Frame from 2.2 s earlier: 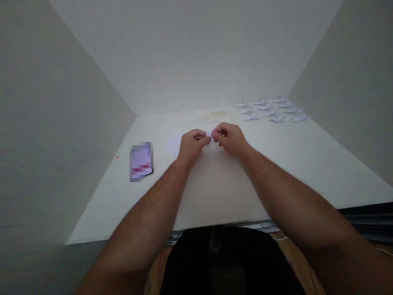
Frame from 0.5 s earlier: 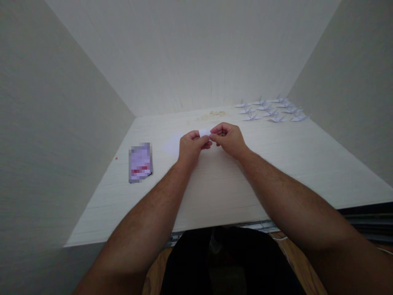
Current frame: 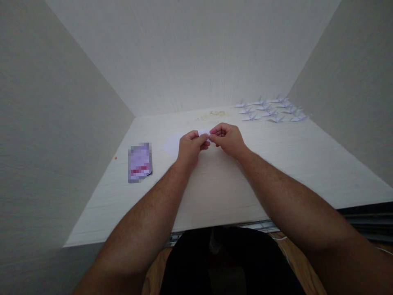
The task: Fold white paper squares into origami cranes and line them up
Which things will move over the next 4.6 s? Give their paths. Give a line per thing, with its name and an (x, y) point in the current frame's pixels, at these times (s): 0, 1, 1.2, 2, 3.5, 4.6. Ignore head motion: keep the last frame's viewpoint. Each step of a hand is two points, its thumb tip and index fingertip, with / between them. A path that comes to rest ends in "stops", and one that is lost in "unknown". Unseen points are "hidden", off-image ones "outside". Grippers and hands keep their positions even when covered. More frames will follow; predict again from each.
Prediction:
left hand: (210, 135)/(206, 137) (207, 135)/(204, 138) (205, 134)/(203, 137) (207, 133)/(204, 137) (210, 134)/(205, 143) (212, 137)/(206, 145)
right hand: (207, 137)/(211, 135) (210, 140)/(211, 143) (209, 143)/(210, 142) (211, 140)/(212, 141) (210, 135)/(213, 138) (211, 134)/(213, 137)

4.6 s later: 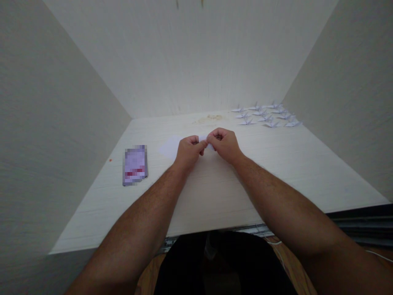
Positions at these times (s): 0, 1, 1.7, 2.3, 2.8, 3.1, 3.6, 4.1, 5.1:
partly folded white paper: (203, 139) (197, 138) (198, 138) (196, 137) (195, 139) (196, 138) (198, 139) (204, 140) (204, 138)
left hand: (209, 141)/(203, 149) (204, 137)/(199, 140) (206, 136)/(201, 139) (202, 134)/(197, 137) (205, 139)/(202, 137) (203, 136)/(200, 138) (205, 133)/(203, 137) (206, 137)/(201, 139) (207, 137)/(201, 138)

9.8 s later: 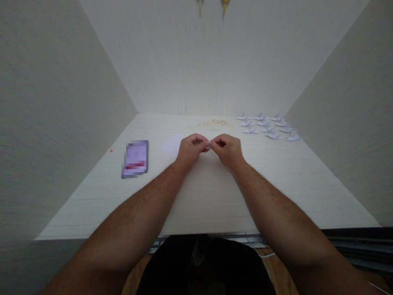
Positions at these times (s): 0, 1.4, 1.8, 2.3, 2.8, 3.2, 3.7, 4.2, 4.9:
right hand: (210, 142)/(211, 145) (210, 144)/(213, 149) (213, 144)/(216, 148) (215, 142)/(216, 145) (211, 144)/(214, 139) (215, 137)/(219, 138) (213, 142)/(213, 139) (212, 144)/(212, 141) (212, 143)/(212, 142)

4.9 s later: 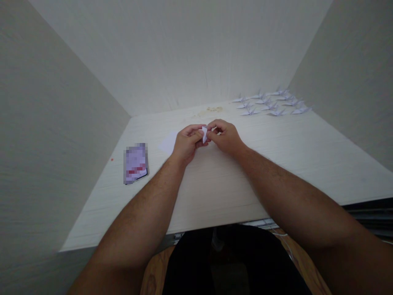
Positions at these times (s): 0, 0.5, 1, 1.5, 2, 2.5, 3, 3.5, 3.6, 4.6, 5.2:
right hand: (208, 134)/(207, 133) (210, 135)/(210, 133) (205, 136)/(206, 132) (204, 137)/(206, 133) (204, 137)/(206, 136) (205, 136)/(207, 137) (206, 137)/(207, 137) (207, 134)/(208, 136) (208, 133)/(207, 135) (208, 134)/(210, 135) (214, 125)/(215, 126)

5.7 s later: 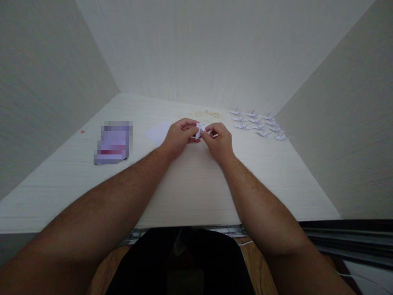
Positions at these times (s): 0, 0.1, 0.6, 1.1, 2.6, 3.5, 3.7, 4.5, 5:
left hand: (201, 129)/(197, 125) (201, 130)/(198, 126) (202, 131)/(200, 127) (203, 131)/(201, 125) (206, 138)/(205, 126) (198, 132)/(200, 126) stops
right hand: (202, 133)/(205, 133) (205, 131)/(207, 133) (200, 131)/(203, 134) (200, 132)/(201, 129) (204, 131)/(206, 137) (197, 139)/(200, 139) (198, 138)/(202, 139) (202, 134)/(205, 138) (205, 134)/(207, 140)

